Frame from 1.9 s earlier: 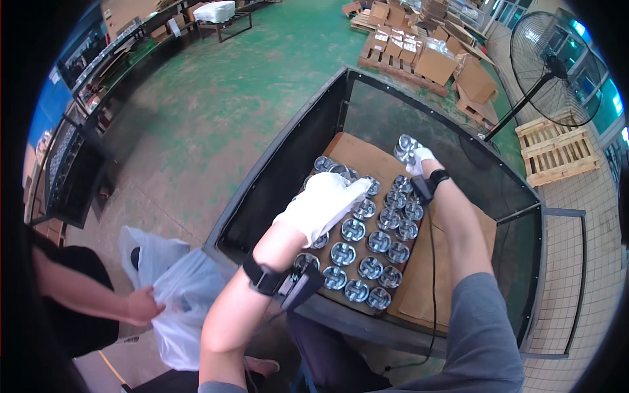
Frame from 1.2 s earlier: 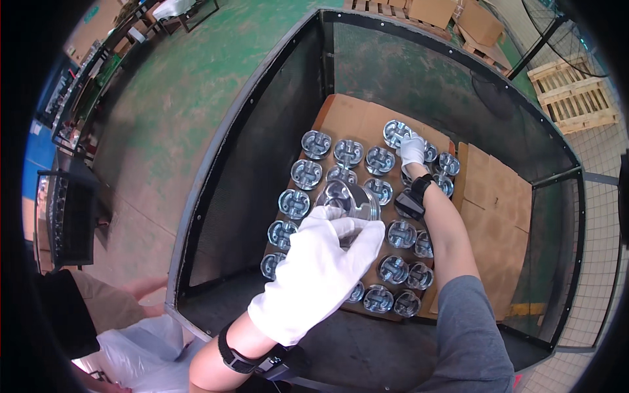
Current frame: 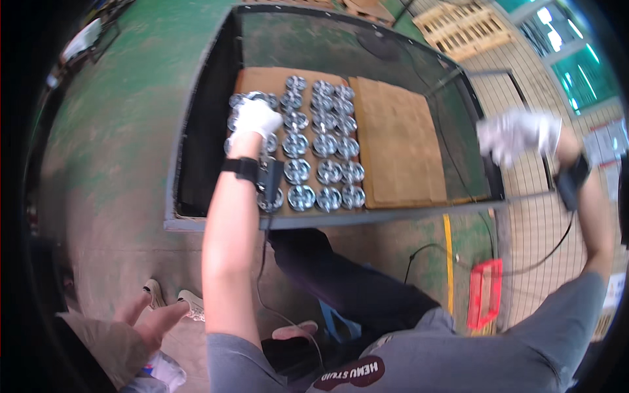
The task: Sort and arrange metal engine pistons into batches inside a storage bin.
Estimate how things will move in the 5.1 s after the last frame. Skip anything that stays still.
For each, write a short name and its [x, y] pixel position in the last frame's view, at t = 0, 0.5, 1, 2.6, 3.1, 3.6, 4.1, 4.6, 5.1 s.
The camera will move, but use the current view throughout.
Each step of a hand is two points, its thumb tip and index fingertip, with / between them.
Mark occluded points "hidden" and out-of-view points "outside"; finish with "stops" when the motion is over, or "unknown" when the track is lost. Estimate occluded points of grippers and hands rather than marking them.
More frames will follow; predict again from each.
shiny metal piston: [258, 102] [255, 106] [274, 80] hidden hidden hidden hidden hidden hidden
left hand: [276, 112]/[265, 110] [271, 115]/[271, 110] [289, 126]/[284, 119] outside [404, 376]/[400, 377] [447, 387]/[443, 388] [432, 371]/[429, 372] [425, 375]/[423, 375] [434, 377]/[432, 376]
right hand: [487, 127]/[481, 140] [267, 79]/[280, 88] [275, 79]/[271, 82] [403, 263]/[394, 257] [433, 257]/[423, 253] [383, 275]/[373, 276] [404, 279]/[396, 280] [458, 307]/[454, 302] [484, 283]/[478, 281]

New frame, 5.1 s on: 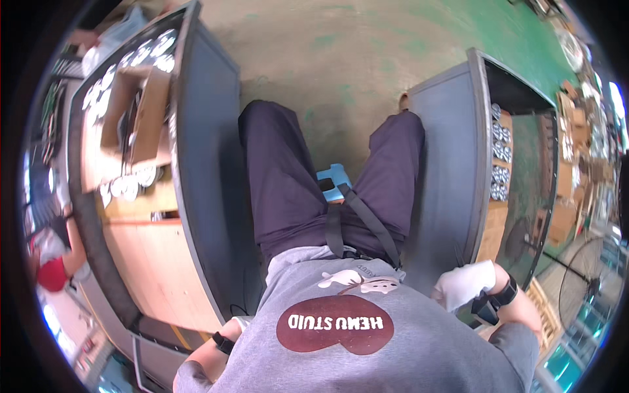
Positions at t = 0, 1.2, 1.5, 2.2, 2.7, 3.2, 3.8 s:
left hand: [247, 303]/[244, 301] [266, 300]/[261, 300] [267, 307]/[262, 307] [265, 296]/[259, 295] [184, 202]/[178, 187] [165, 294]/[169, 282] [134, 245]/[143, 231]
right hand: [447, 309]/[439, 307] [488, 269]/[471, 273] [477, 242]/[464, 250] [356, 208]/[337, 194] [343, 126]/[333, 114] [304, 146]/[292, 134] [292, 167]/[278, 155]

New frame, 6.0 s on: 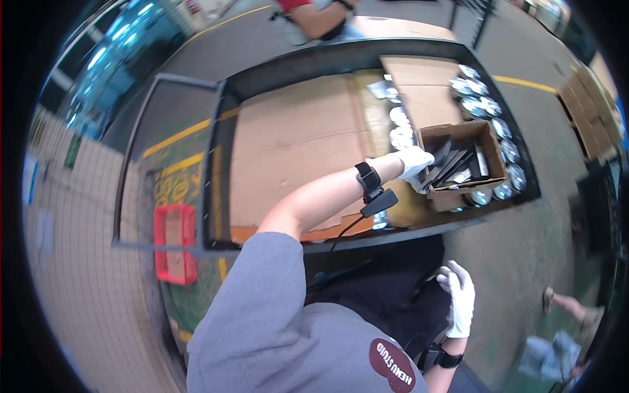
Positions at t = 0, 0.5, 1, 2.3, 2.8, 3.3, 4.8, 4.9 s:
small open cardboard box: [460, 162] [257, 145] [179, 207] [241, 162] stops
shiny metal piston: [479, 195] [479, 195] [479, 195] [479, 195] [479, 195] [476, 191] [451, 299] [451, 298]
left hand: [414, 189]/[420, 167] [242, 165]/[250, 167] [171, 232]/[180, 233] [233, 181]/[242, 186] [290, 187]/[290, 170] [467, 194]/[488, 174] [442, 296]/[441, 298] [442, 294]/[441, 298]
right hand: [453, 274]/[451, 263] [440, 286]/[439, 275] [429, 275]/[425, 264] [429, 285]/[425, 277] [423, 282]/[420, 271] [443, 299]/[443, 287] [454, 315]/[468, 296] [454, 314]/[469, 296]

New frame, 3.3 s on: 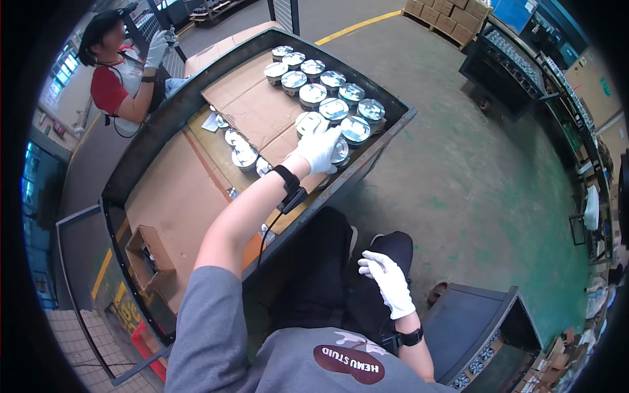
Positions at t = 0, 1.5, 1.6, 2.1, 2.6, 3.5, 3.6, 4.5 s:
shiny metal piston: [336, 151] [365, 264] [365, 264] [367, 265] [369, 265] [384, 266] [386, 269] [389, 272]
left hand: [332, 159]/[341, 128] [350, 268]/[358, 268] [349, 266]/[359, 267] [353, 266]/[366, 273] [355, 267]/[367, 273] [375, 283]/[374, 253] [375, 283]/[380, 259] [370, 287]/[376, 271]
right hand: [369, 264]/[364, 253] [379, 276]/[389, 247] [379, 275]/[389, 247] [383, 272]/[396, 250] [385, 271]/[395, 251] [403, 270]/[379, 254] [368, 278]/[371, 257] [398, 277]/[379, 259]

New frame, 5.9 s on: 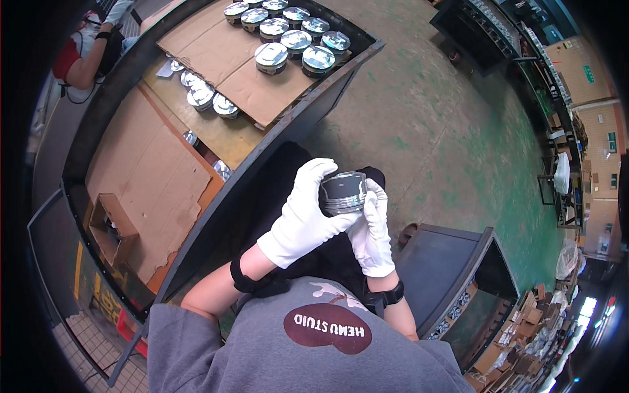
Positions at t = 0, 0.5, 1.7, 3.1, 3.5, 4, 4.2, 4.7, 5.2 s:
shiny metal piston: [343, 194] [342, 192] [358, 197] [364, 215] [367, 219] [370, 219] [366, 215] [363, 213] [373, 224]
left hand: [352, 211]/[332, 165] [347, 211]/[333, 178] [343, 216]/[342, 182] [357, 239]/[352, 189] [357, 241]/[357, 192] [352, 240]/[363, 199] [351, 233]/[355, 193] [350, 230]/[349, 188] [364, 244]/[377, 202]
right hand: [372, 199]/[367, 182] [380, 186]/[342, 174] [335, 213]/[376, 181] [390, 191]/[361, 178] [389, 191]/[361, 176] [398, 192]/[371, 172] [407, 193]/[374, 171] [395, 198]/[376, 172] [372, 208]/[355, 193]

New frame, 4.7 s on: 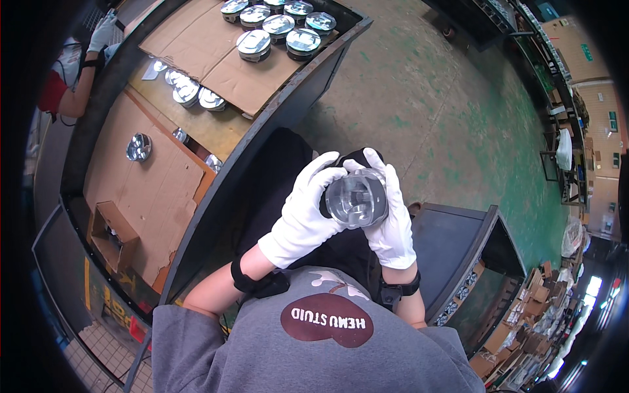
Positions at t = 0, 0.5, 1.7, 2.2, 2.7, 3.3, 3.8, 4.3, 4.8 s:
shiny metal piston: [356, 199] [368, 210] [155, 161] stops
shiny metal piston: [254, 45] [254, 45] [254, 45] [254, 42] [268, 78] [338, 176] [340, 179] [345, 190] [349, 201]
left hand: [347, 216]/[341, 173] [362, 230]/[371, 187] [169, 164]/[161, 157] [267, 62]/[238, 36] [278, 107]/[265, 48] [337, 216]/[315, 170] [333, 200]/[334, 188] [340, 205]/[331, 177] [333, 193]/[336, 196]
right hand: [390, 180]/[369, 153] [369, 191]/[351, 176] [331, 180]/[314, 174] [338, 179]/[319, 173] [334, 172]/[322, 155] [354, 185]/[358, 159] [356, 186]/[364, 173] [362, 184]/[368, 173] [376, 172]/[357, 167]

